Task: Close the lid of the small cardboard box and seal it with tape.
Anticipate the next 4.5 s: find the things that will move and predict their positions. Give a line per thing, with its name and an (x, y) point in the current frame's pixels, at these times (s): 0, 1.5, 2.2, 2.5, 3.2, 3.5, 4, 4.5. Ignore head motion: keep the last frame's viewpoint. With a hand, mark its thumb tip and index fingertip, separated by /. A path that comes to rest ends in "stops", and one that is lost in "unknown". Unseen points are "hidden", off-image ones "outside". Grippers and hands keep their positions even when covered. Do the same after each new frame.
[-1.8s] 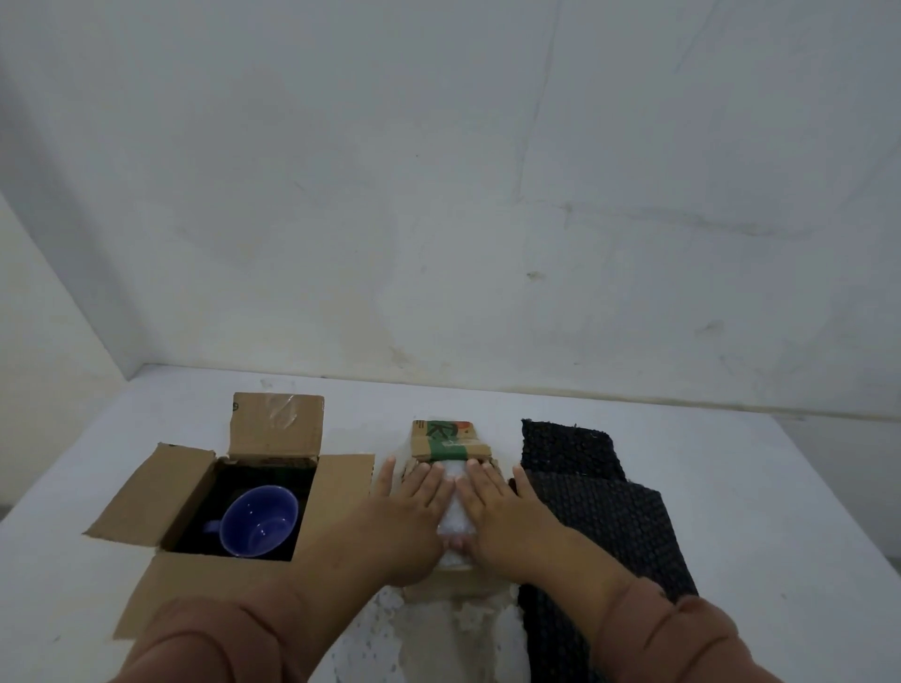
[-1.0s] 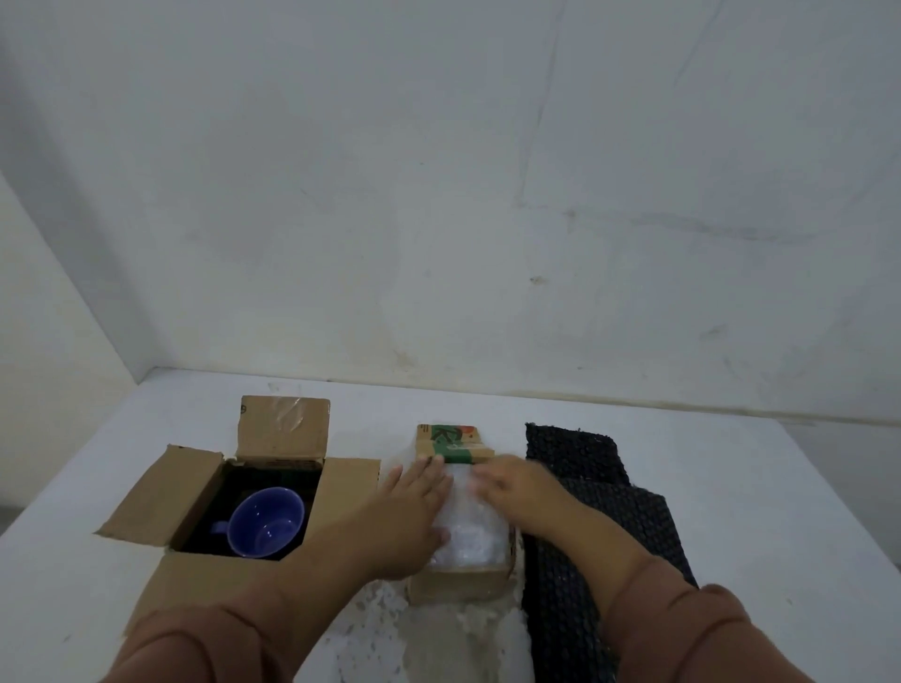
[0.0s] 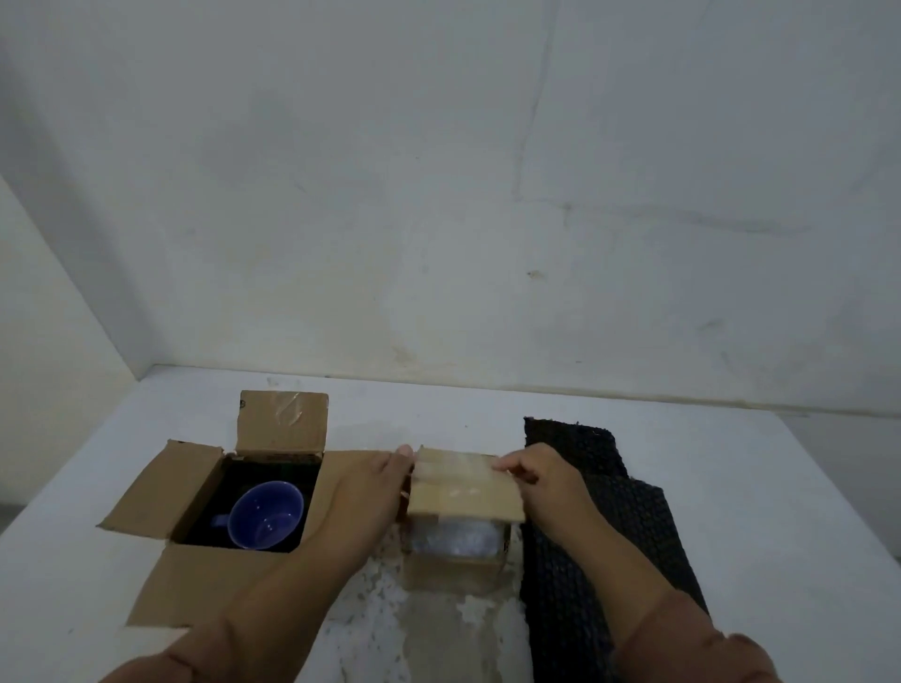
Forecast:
left hand: (405, 454)/(414, 470) (423, 546)/(445, 497) (434, 566)/(439, 516) (434, 565)/(438, 523) (425, 559)/(438, 532) (431, 563)/(438, 531) (512, 579)/(484, 499) (535, 578)/(563, 542)
right hand: (501, 480)/(491, 471) (477, 612)/(488, 546) (451, 568)/(458, 523) (458, 569)/(454, 523) (466, 591)/(459, 532) (452, 571)/(453, 521) (509, 570)/(532, 495) (555, 610)/(562, 548)

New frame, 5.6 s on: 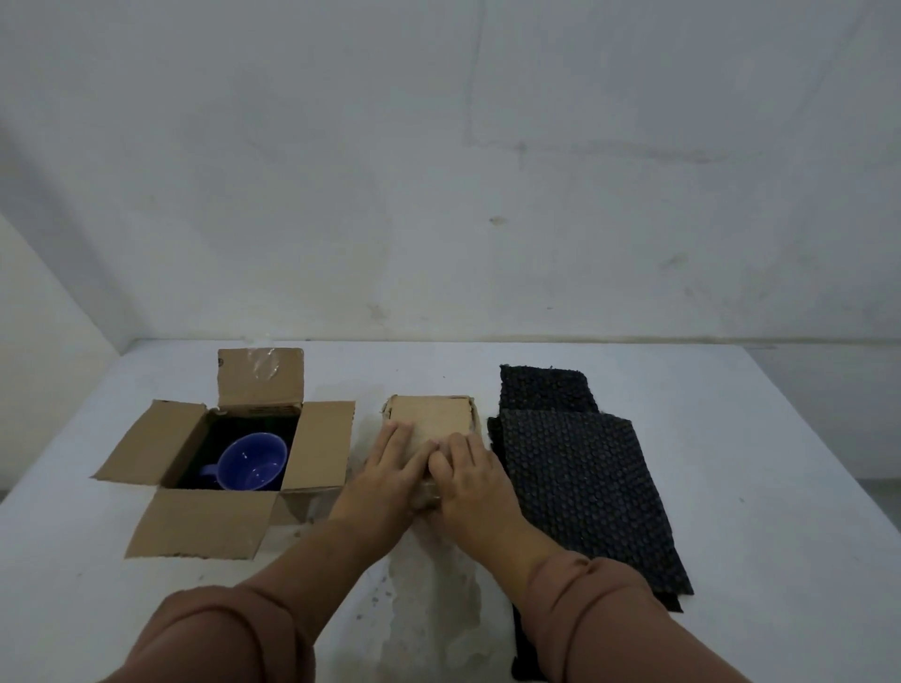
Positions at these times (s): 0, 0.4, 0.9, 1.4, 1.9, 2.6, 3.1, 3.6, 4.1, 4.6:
left hand: (421, 504)/(430, 433) (401, 505)/(420, 437) (419, 549)/(410, 506) (417, 512)/(427, 496) (403, 450)/(407, 439) (396, 420)/(405, 421) (401, 445)/(404, 429) (402, 448)/(411, 445) (407, 428)/(412, 435) (408, 414)/(407, 437)
right hand: (430, 494)/(439, 460) (442, 504)/(439, 460) (442, 532)/(441, 472) (451, 511)/(436, 483) (441, 441)/(441, 454) (451, 431)/(456, 432) (446, 421)/(449, 425) (447, 436)/(448, 434) (456, 441)/(438, 412) (439, 424)/(426, 410)

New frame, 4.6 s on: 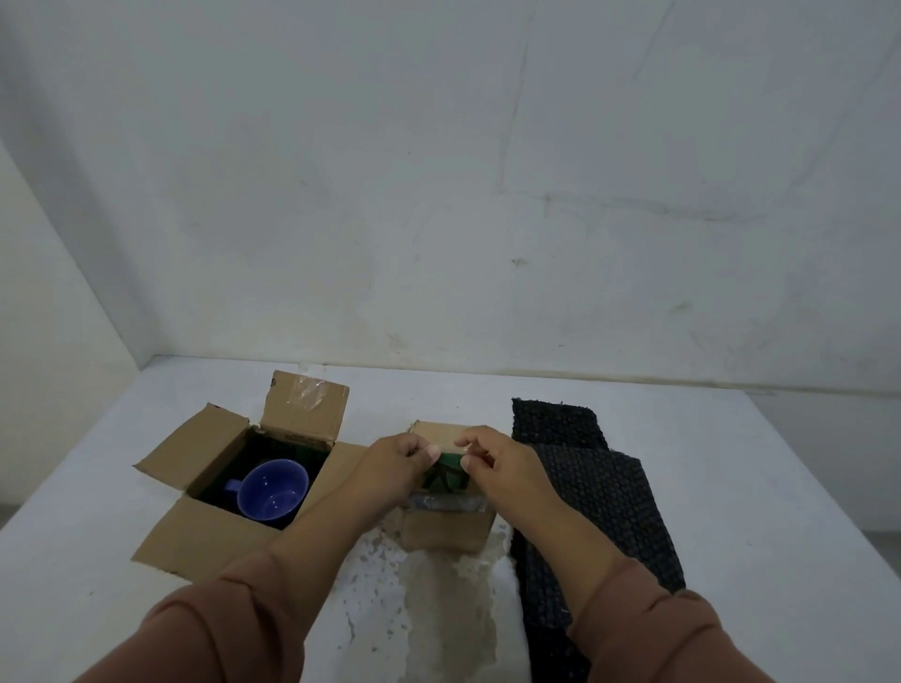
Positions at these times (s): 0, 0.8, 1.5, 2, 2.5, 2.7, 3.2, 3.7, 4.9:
left hand: (436, 443)/(434, 465) (436, 460)/(437, 476) (434, 487)/(424, 504) (427, 498)/(425, 496) (437, 543)/(460, 540) (438, 550)/(459, 546) (430, 558)/(438, 569) (429, 572)/(438, 579) (432, 541)/(412, 522)
right hand: (466, 454)/(453, 439) (463, 448)/(470, 460) (459, 465)/(468, 476) (462, 478)/(470, 492) (447, 524)/(453, 536) (449, 540)/(453, 545) (452, 543)/(432, 522) (453, 522)/(419, 498) (442, 542)/(432, 502)

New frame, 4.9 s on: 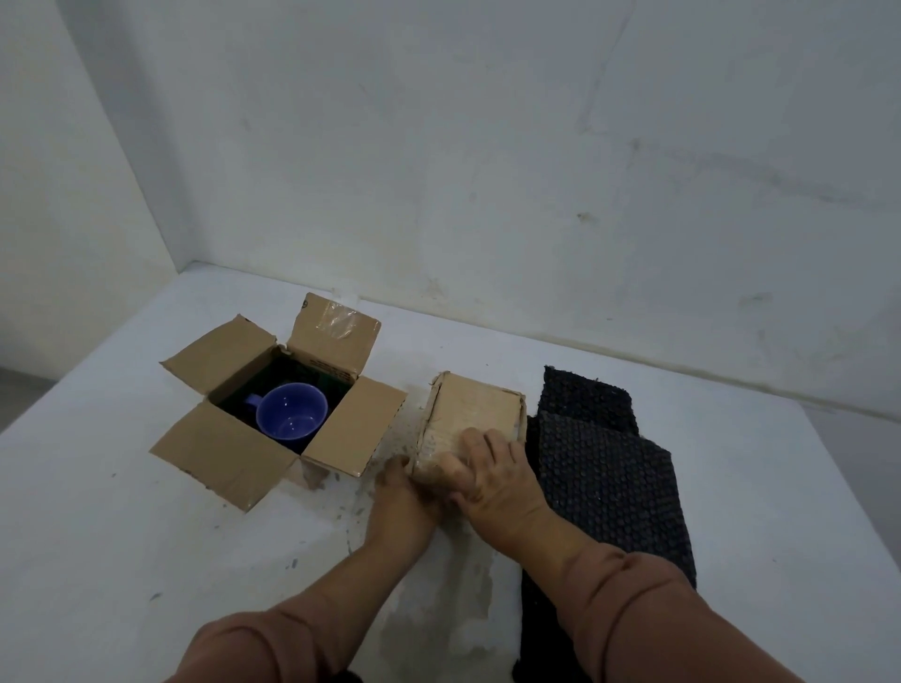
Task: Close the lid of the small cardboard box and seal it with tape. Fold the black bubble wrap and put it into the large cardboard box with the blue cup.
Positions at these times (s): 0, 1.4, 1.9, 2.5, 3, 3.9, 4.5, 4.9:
black bubble wrap sheet: (611, 499) (611, 499) (634, 512) (655, 517) (550, 455) (380, 339) (328, 325) (314, 344)
left hand: (442, 492)/(425, 470) (518, 537)/(512, 559) (565, 502)/(561, 506) (580, 478)/(576, 487) (506, 363)/(501, 373) (373, 312)/(375, 320) (304, 298)/(328, 297) (293, 346)/(327, 317)
right hand: (452, 495)/(449, 454) (598, 504)/(592, 493) (588, 548)/(592, 508) (598, 540)/(601, 509) (609, 454)/(619, 445) (444, 246)/(452, 221) (381, 323)/(365, 311) (373, 311)/(356, 303)

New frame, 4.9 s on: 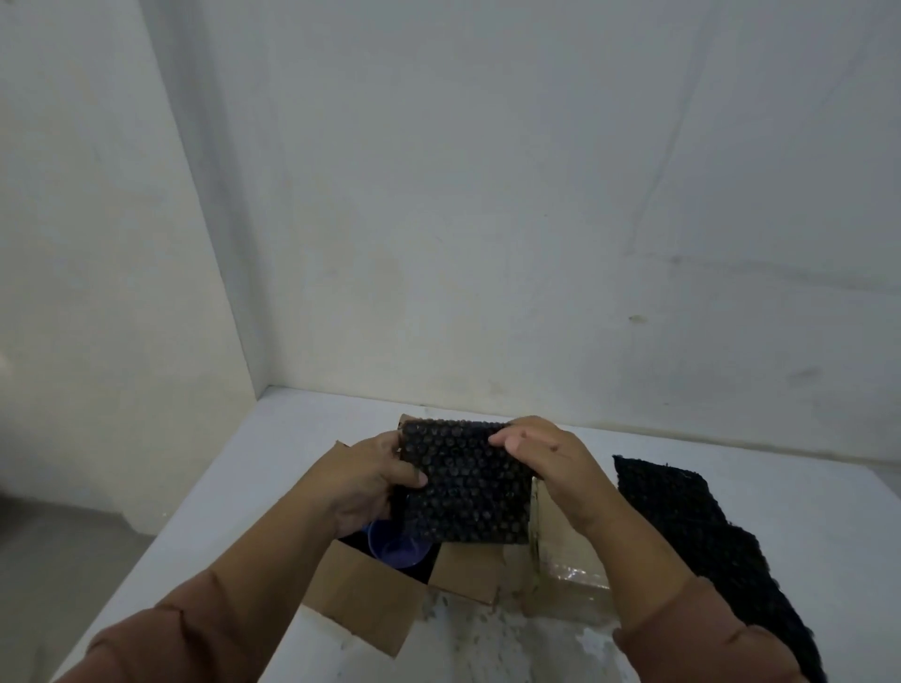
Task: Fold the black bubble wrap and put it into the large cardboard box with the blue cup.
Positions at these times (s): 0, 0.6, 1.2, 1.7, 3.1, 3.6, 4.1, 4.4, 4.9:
large open cardboard box: (394, 542) (394, 542) (394, 542) (394, 542) (398, 542) (399, 543) (399, 542) (402, 535) (406, 528)
black bubble wrap sheet: (465, 480) (424, 486) (399, 516) (392, 534) (393, 567) (390, 574) (407, 573) hidden hidden
left hand: (431, 480)/(447, 444) (390, 453)/(398, 467) (366, 518)/(380, 490) (357, 522)/(382, 513) (364, 544)/(373, 549) (368, 543)/(365, 546) (400, 581)/(398, 566) (410, 567)/(398, 562) (452, 569)/(429, 529)
right hand: (505, 441)/(486, 434) (466, 467)/(457, 475) (444, 516)/(428, 499) (430, 538)/(403, 518) (428, 560)/(421, 554) (421, 557)/(432, 566) (429, 555)/(419, 556) (429, 544)/(429, 548) (464, 524)/(449, 519)

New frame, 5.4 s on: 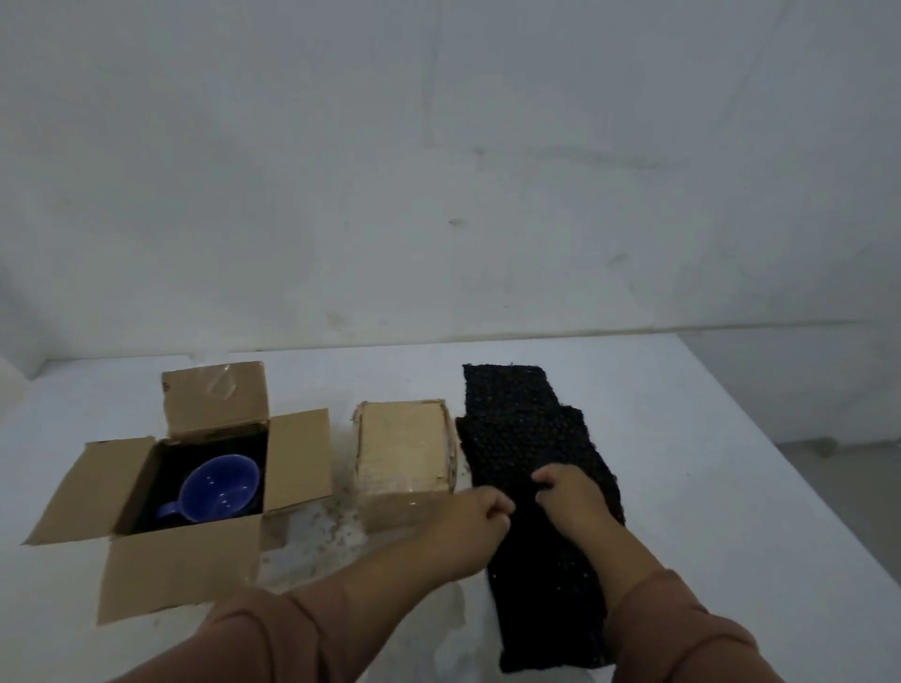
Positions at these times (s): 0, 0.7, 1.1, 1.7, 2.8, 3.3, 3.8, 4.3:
black bubble wrap sheet: (538, 472) (556, 465) (548, 443) (393, 413) (138, 438) (115, 423) (141, 449) (163, 457)
left hand: (503, 515)/(513, 504) (509, 470)/(498, 470) (528, 439)/(519, 449) (315, 373)/(330, 349) (122, 411)/(156, 398) (94, 421)/(112, 402) (118, 456)/(113, 448) (168, 477)/(179, 457)
right hand: (543, 496)/(532, 477) (535, 520)/(522, 493) (571, 477)/(566, 464) (459, 388)/(447, 355) (209, 394)/(154, 392) (183, 390)/(139, 395) (203, 427)/(179, 427) (195, 448)/(188, 444)

